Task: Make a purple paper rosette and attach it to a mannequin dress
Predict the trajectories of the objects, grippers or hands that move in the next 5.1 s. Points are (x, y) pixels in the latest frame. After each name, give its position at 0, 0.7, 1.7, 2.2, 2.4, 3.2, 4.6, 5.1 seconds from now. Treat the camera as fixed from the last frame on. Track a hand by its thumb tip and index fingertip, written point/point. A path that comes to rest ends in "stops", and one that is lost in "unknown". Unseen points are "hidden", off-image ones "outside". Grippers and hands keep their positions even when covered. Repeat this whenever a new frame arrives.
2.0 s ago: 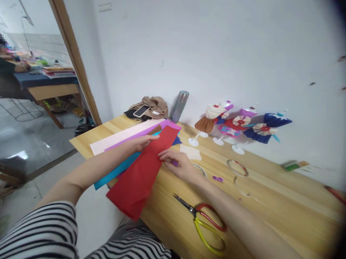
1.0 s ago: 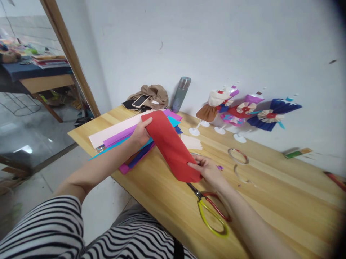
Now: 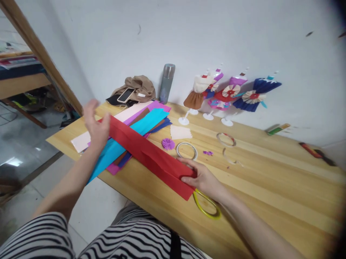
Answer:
red crepe paper strip: (146, 154) (146, 155) (141, 147) stops
scissors with yellow and red handles: (205, 203) (206, 197) (216, 171) (225, 179) (228, 181) (219, 185) stops
left hand: (121, 118)/(118, 109) (177, 169)/(172, 170) (198, 160)/(196, 159) (199, 148)/(196, 153) (207, 147)/(205, 151) (230, 148)/(220, 154) (196, 150)/(195, 156) (191, 151)/(189, 153)
right hand: (179, 177)/(174, 159) (213, 200)/(201, 181) (221, 178)/(214, 159) (225, 182)/(217, 168) (223, 183)/(218, 171) (233, 177)/(226, 176) (203, 147)/(204, 154) (200, 151)/(199, 156)

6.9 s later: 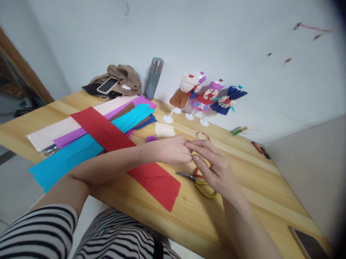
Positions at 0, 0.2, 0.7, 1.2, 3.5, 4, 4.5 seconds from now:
right hand: (193, 155)/(182, 145) (189, 156)/(188, 136) (194, 151)/(184, 147) (176, 156)/(180, 158) (193, 155)/(189, 162) (192, 160)/(189, 161) (195, 165)/(186, 157)

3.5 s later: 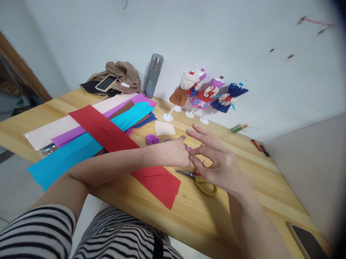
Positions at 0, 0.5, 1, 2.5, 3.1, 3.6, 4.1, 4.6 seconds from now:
red crepe paper strip: (121, 145) (121, 145) (121, 145) (119, 143) (124, 144) (125, 154) (130, 158) (130, 155)
scissors with yellow and red handles: (199, 180) (199, 180) (199, 180) (201, 178) (198, 175) (190, 179) stops
right hand: (193, 154)/(189, 160) (192, 158)/(189, 159) (195, 163)/(186, 155) (203, 182)/(198, 171) (191, 183)/(190, 165) (188, 179)/(185, 167) (189, 179)/(184, 165) (190, 182)/(184, 168)

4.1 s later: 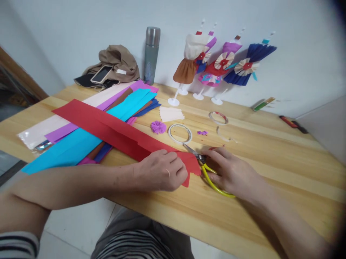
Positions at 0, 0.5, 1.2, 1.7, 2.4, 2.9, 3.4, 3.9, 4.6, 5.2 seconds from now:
red crepe paper strip: (124, 138) (123, 136) (125, 138) (126, 137) (117, 131) (114, 128) (114, 127) (111, 125) stops
scissors with yellow and red handles: (207, 166) (209, 170) (212, 175) (214, 171) (209, 155) (231, 162) (230, 163) (220, 160) (216, 156) (215, 155)
left hand: (179, 165)/(177, 167) (176, 162)/(177, 164) (172, 168)/(172, 173) (175, 176)/(177, 174) (172, 163)/(169, 167) (176, 152)/(172, 150) (179, 156)/(171, 156) (178, 158)/(170, 163) (177, 167)/(166, 170) (175, 168)/(168, 171)
right hand: (208, 168)/(199, 152) (210, 171)/(200, 156) (214, 178)/(204, 165) (213, 172)/(205, 162) (207, 156)/(198, 147) (228, 163)/(216, 166) (231, 158)/(216, 169) (217, 151)/(205, 166) (214, 151)/(203, 167) (213, 152)/(204, 166)

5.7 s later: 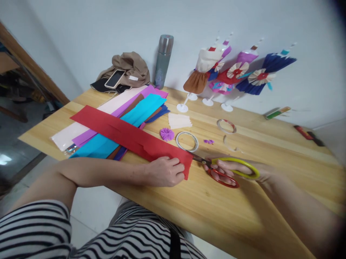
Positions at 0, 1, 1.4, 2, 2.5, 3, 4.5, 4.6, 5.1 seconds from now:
red crepe paper strip: (131, 139) (131, 138) (129, 138) (130, 137) (130, 138) (130, 138) (147, 135) (147, 135) (140, 134)
scissors with yellow and red handles: (219, 167) (218, 164) (217, 166) (217, 165) (218, 165) (212, 164) (217, 156) (217, 156) (216, 160)
left hand: (179, 172)/(174, 175) (179, 177)/(180, 174) (180, 179)/(184, 173) (176, 172)/(178, 173) (179, 172)/(179, 172) (179, 172)/(181, 171) (159, 128)/(159, 130) (159, 128)/(159, 129) (184, 174)/(180, 164)
right hand: (218, 164)/(214, 177) (214, 162)/(207, 169) (210, 169)/(207, 170) (210, 168)/(207, 168) (214, 164)/(209, 172) (208, 160)/(206, 171) (209, 156)/(209, 159) (208, 155)/(210, 160) (208, 162)/(209, 163)

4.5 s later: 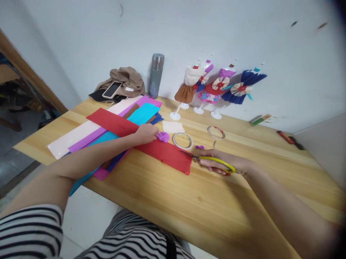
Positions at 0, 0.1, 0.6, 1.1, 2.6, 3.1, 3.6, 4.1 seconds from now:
red crepe paper strip: (142, 142) (142, 142) (135, 142) (134, 141) (135, 144) stops
scissors with yellow and red handles: (207, 161) (206, 161) (206, 165) (206, 163) (203, 163) (202, 163) (200, 162) (198, 161)
left hand: (154, 135)/(154, 137) (154, 135)/(154, 136) (177, 180)/(174, 170) (175, 172)/(170, 176) (176, 175)/(173, 175) (176, 175)/(174, 177) (177, 177)/(174, 179) (177, 179)/(174, 180)
right hand: (199, 162)/(200, 165) (198, 161)/(201, 165) (198, 167)/(201, 169) (200, 165)/(201, 168) (198, 158)/(205, 173) (198, 158)/(204, 174) unknown

